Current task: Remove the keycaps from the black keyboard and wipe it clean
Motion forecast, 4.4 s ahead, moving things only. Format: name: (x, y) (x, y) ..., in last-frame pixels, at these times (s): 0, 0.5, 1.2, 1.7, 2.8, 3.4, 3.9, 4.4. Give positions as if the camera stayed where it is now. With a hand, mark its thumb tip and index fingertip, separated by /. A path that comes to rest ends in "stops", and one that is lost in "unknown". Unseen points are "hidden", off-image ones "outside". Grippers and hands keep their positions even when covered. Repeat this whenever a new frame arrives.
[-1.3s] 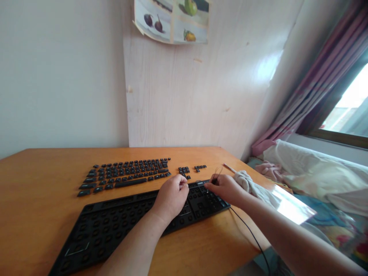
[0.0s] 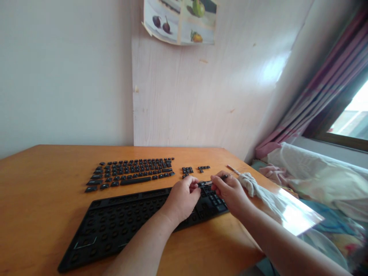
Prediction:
wire keycap puller with black handle: (222, 179) (216, 180) (213, 189) (215, 170) (219, 167) (227, 181) (223, 182) (230, 180)
small black keycap: (201, 184) (198, 184) (201, 184) (208, 170) stops
left hand: (199, 189)/(200, 184) (201, 188)/(200, 182) (201, 185)/(198, 179) (188, 176)/(186, 176) (188, 178)/(186, 178) (189, 179)/(187, 179) stops
right hand: (213, 177)/(216, 184) (207, 178)/(207, 180) (205, 188)/(202, 184) (211, 173)/(209, 170) (213, 167)/(210, 167) (218, 184)/(222, 186) (216, 184)/(219, 189) (221, 180)/(225, 187)

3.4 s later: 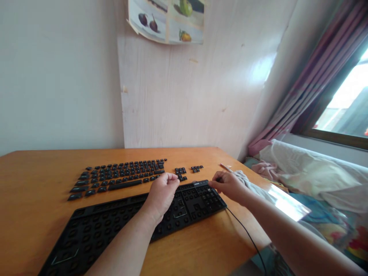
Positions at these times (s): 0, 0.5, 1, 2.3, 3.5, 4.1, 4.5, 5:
wire keycap puller with black handle: (219, 180) (215, 182) (222, 179) (205, 189) (208, 171) (208, 170) (221, 166) (223, 180)
small black keycap: hidden (209, 191) (209, 189) (190, 184) (201, 171) stops
left hand: (180, 181)/(179, 180) (181, 182)/(180, 180) (182, 182)/(181, 182) (194, 186)/(191, 181) (182, 179)/(180, 179) (181, 179)/(180, 179) (182, 181)/(181, 180) (184, 182)/(182, 181)
right hand: (210, 184)/(214, 186) (209, 184)/(212, 188) (214, 180)/(217, 186) (196, 189)/(192, 184) (205, 172)/(202, 170) (204, 170)/(202, 167) (213, 166)/(210, 168) (217, 179)/(220, 189)

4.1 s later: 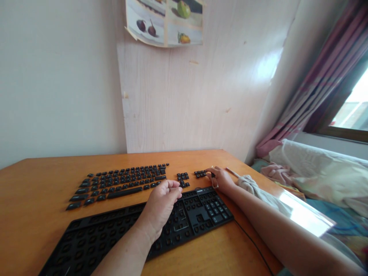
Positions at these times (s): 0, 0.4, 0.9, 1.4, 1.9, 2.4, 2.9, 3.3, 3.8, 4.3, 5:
wire keycap puller with black handle: (213, 175) (226, 171) (229, 187) (224, 191) (221, 194) (222, 192) (229, 186) (222, 181) (224, 182) (219, 178) (218, 174)
long black keycap: hidden hidden hidden hidden hidden (221, 200) (224, 194) (219, 188) (216, 187) (213, 180) (210, 177)
left hand: (182, 187)/(181, 186) (183, 189)/(182, 188) (185, 191)/(183, 188) (186, 193)/(185, 192) (187, 197)/(188, 196) stops
right hand: (208, 175)/(206, 172) (217, 172)/(214, 173) (221, 186)/(226, 198) (216, 191)/(220, 198) (214, 194)/(218, 199) (215, 192)/(220, 196) (221, 184)/(225, 191) (216, 182)/(221, 186) (217, 182)/(223, 186) (214, 181)/(219, 182) (211, 176)/(215, 176)

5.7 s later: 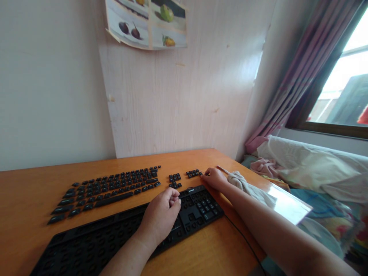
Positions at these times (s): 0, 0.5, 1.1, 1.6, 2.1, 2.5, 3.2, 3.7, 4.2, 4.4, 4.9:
wire keycap puller with black handle: (209, 174) (212, 169) (214, 187) (211, 191) (207, 195) (207, 194) (211, 193) (206, 187) (200, 189) (195, 197) (201, 182)
small black keycap: hidden hidden hidden hidden hidden (200, 206) (199, 205) (186, 196) (180, 195) (179, 194) (190, 181)
left hand: (179, 200)/(180, 198) (180, 200)/(180, 199) (180, 200)/(180, 198) (180, 201)/(181, 198) (179, 201)/(181, 198) (179, 202)/(181, 199) (179, 203)/(181, 199) (187, 200)/(188, 195) (185, 198)/(183, 194) (183, 198)/(182, 192) (177, 190)/(175, 185)
right hand: (202, 177)/(206, 177) (208, 166)/(207, 173) (205, 190)/(205, 196) (202, 196)/(202, 200) (202, 199)/(203, 201) (201, 198)/(203, 204) (203, 194)/(207, 202) (193, 186)/(198, 193) (188, 187)/(186, 183) (186, 197)/(181, 191) (194, 184)/(191, 180)

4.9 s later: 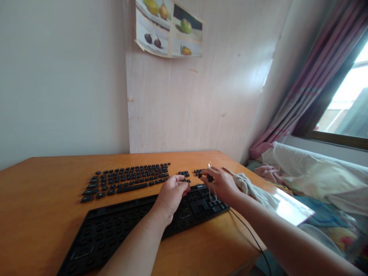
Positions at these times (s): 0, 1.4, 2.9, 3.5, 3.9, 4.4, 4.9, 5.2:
wire keycap puller with black handle: (210, 179) (207, 171) (219, 187) (220, 180) (212, 181) (211, 192) (216, 174) (210, 175)
small black keycap: hidden hidden (211, 197) (198, 187) (196, 185) (196, 187) (208, 174) (204, 176)
left hand: (190, 183)/(187, 179) (181, 180)/(180, 180) (186, 184)/(185, 183) (201, 190)/(200, 187) (202, 188)/(198, 184) (201, 189)/(197, 182) (185, 179)/(183, 179) (185, 180)/(184, 181)
right hand: (204, 179)/(201, 176) (202, 173)/(200, 172) (213, 191)/(217, 197) (210, 180)/(211, 186) (203, 180)/(202, 181) (202, 193)/(198, 188) (211, 177)/(209, 174) (208, 178)/(206, 176)

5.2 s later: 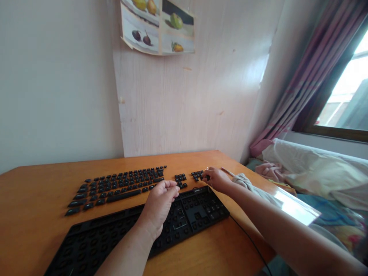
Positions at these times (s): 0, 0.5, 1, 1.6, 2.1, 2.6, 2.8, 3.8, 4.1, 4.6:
wire keycap puller with black handle: (208, 177) (206, 178) (209, 173) (221, 187) (217, 192) (224, 188) (227, 186) (207, 197) (207, 200) (217, 176)
small black keycap: hidden hidden hidden (213, 201) (213, 201) (213, 200) (214, 197) (191, 192) (193, 195) (208, 175)
left hand: (179, 186)/(178, 186) (179, 187)/(179, 187) (179, 187)/(179, 187) (182, 190)/(180, 188) (182, 190)/(181, 189) (184, 192)/(183, 191) (184, 192)/(183, 191) (195, 196)/(192, 189) (195, 196)/(192, 189) (181, 186)/(181, 186)
right hand: (206, 180)/(203, 179) (206, 180)/(203, 181) (203, 174)/(202, 174) (213, 192)/(217, 195) (212, 195)/(216, 201) (217, 191)/(221, 199) (218, 187)/(221, 195) (197, 197)/(192, 191) (198, 200)/(193, 194) (212, 177)/(209, 174)

